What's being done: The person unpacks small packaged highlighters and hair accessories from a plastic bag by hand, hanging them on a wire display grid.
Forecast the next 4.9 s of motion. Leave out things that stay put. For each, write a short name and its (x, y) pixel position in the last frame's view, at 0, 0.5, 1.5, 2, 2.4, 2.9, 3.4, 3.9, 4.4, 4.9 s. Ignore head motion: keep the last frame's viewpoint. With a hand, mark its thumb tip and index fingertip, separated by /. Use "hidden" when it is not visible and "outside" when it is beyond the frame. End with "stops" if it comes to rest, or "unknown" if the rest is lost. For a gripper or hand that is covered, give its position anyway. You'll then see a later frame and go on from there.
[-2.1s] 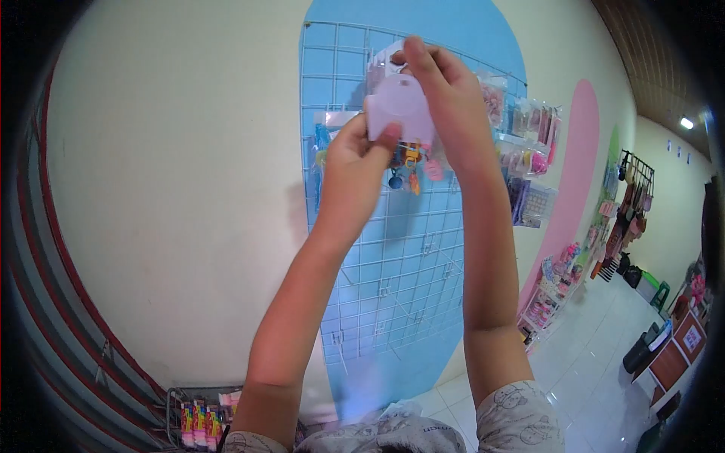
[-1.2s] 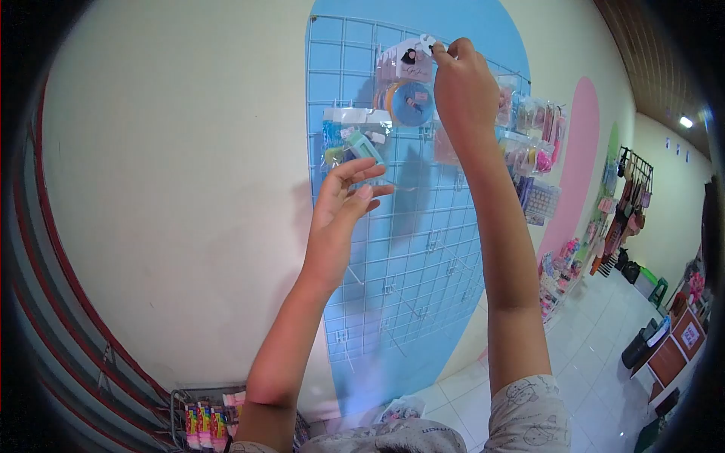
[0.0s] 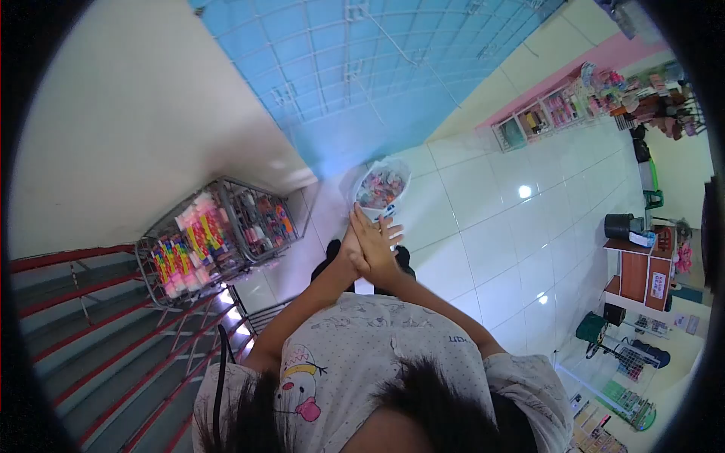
left hand: (364, 217)/(384, 222) (403, 245)/(408, 242) (369, 217)/(369, 214) (365, 218)/(364, 216) (366, 215)/(364, 213) (360, 213)/(359, 211) (359, 213)/(359, 210) (366, 212)/(365, 209) stops
right hand: (353, 250)/(356, 217) (413, 257)/(414, 245) (399, 223)/(398, 224) (373, 199)/(376, 193) (371, 197)/(375, 188) (373, 188)/(374, 187) (360, 200)/(361, 188) (371, 191)/(372, 182) (381, 189)/(383, 183) (390, 181)/(392, 176)

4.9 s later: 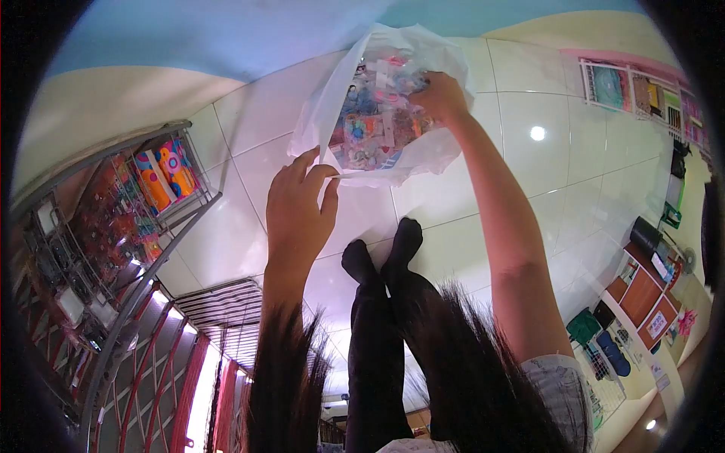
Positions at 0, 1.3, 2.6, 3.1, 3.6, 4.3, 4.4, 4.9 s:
white plastic bag of accessories: (382, 109) (417, 117) stops
left hand: (331, 183)/(329, 172) (381, 167)/(353, 96) unknown
right hand: (413, 97)/(418, 86) (491, 134)/(492, 117) unknown

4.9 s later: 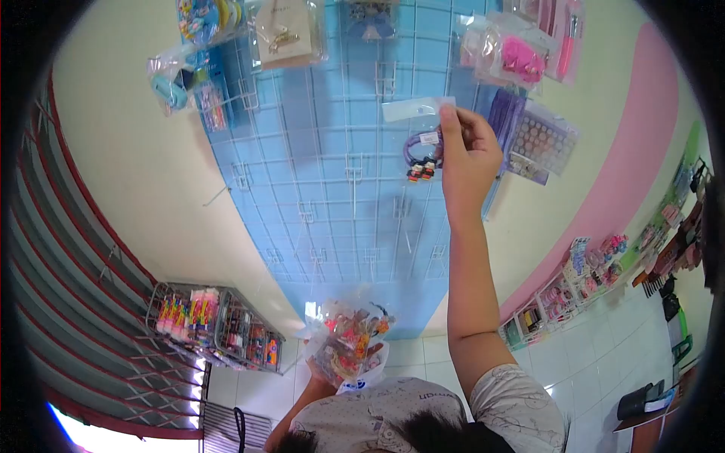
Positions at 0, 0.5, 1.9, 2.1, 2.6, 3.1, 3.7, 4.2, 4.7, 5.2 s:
bunch of clear hair tie packets: (349, 340) (338, 332) (319, 326) (325, 328) (328, 327) hidden hidden (320, 310) (326, 307) (326, 316)
packet of purple hair ties with dark charms: (420, 145) (395, 131) (387, 105) (387, 105) (387, 105) (387, 105) (387, 105) hidden hidden hidden
packet of pink hair ties: hidden hidden hidden hidden (355, 289) (396, 181) (399, 130) (381, 106) stops
packet of pale hair ties with orange charms: hidden hidden hidden hidden hidden hidden hidden hidden (349, 283) (347, 301)
right hand: (449, 111)/(445, 115) (418, 95)/(419, 103) (346, 297)/(360, 275) (349, 301)/(364, 278) (364, 297)/(377, 291) (413, 134)/(416, 141) (409, 81)/(416, 88) (390, 190)/(394, 189) (356, 278)/(362, 266) (346, 297)/(353, 263)

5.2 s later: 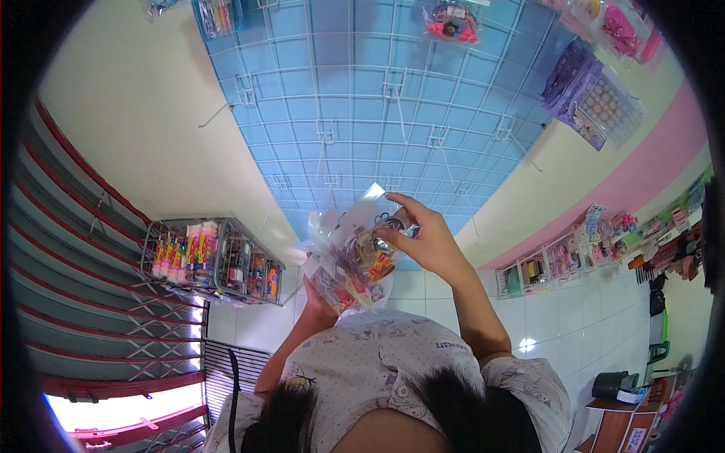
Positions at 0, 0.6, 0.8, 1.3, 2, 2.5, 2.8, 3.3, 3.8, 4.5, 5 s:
bunch of clear hair tie packets: (352, 258) (353, 260) (346, 263) (347, 266) (348, 269) (346, 271) (345, 272) (333, 247) (342, 253) (329, 272) (334, 271)
packet of pale hair ties with orange charms: (376, 240) (385, 233) (403, 206) (443, 145) (478, 92) (486, 42) (452, 22) stops
right hand: (381, 238)/(390, 196) (388, 241)/(397, 200) (407, 220)/(423, 180) (453, 153)/(476, 119) (488, 100)/(521, 79) (497, 43)/(521, 35) (472, 45)/(505, 31) (362, 226)/(377, 198) (373, 237)/(366, 220) (341, 289)/(327, 249) (360, 246)/(361, 222)

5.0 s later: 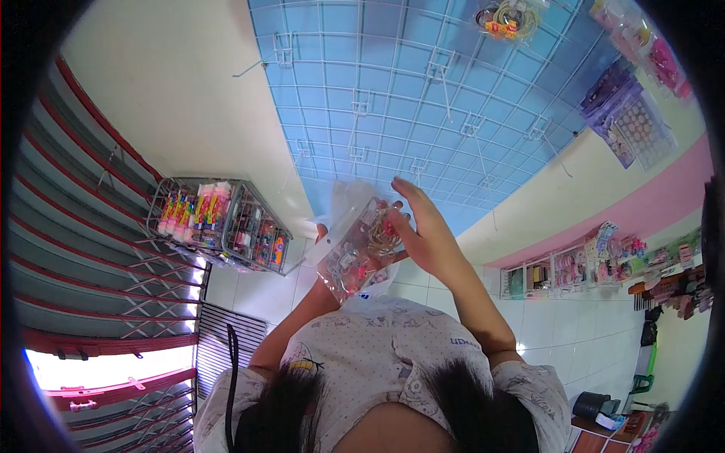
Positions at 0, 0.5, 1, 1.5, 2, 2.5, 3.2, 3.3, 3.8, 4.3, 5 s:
bunch of clear hair tie packets: (357, 243) (366, 257) (357, 268) (363, 264) (368, 260) (374, 255) (373, 258) (375, 260) (379, 252) (381, 254) (374, 266)
packet of pale hair ties with pink charms: (379, 230) (386, 241) (391, 236) (524, 77) (566, 47) (515, 31) stops
packet of lilac hair ties with red beads: hidden hidden hidden hidden hidden (386, 245) (390, 244) (389, 248) (400, 245) (398, 252) (393, 263)
left hand: (310, 212)/(370, 193) (330, 233)/(385, 220) (336, 231)/(392, 222) unknown
right hand: (388, 222)/(390, 197) (386, 218)/(392, 200) (402, 212)/(407, 206) (558, 57)/(559, 57) (599, 27)/(595, 31) (565, 29)/(575, 31) (406, 222)/(410, 214) (401, 229)/(405, 222) (424, 233)/(425, 226) (409, 243)/(422, 241) (409, 235)/(406, 237)

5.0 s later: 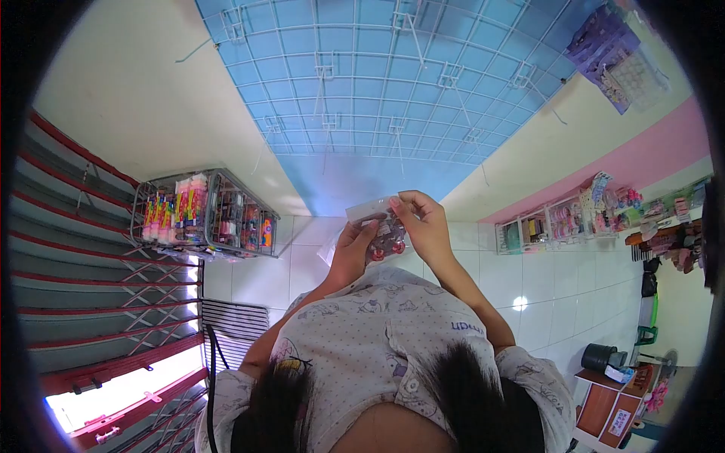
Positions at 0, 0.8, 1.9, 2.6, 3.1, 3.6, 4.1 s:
packet of lilac hair ties with red beads: (381, 232) outside outside hidden hidden hidden hidden
packet of gray hair ties with pink flowers: hidden hidden (372, 153) outside outside stops
left hand: (372, 221)/(377, 214) (404, 267)/(395, 283) (367, 23)/(479, 91) outside outside (495, 23)/outside (277, 215)/(271, 187)

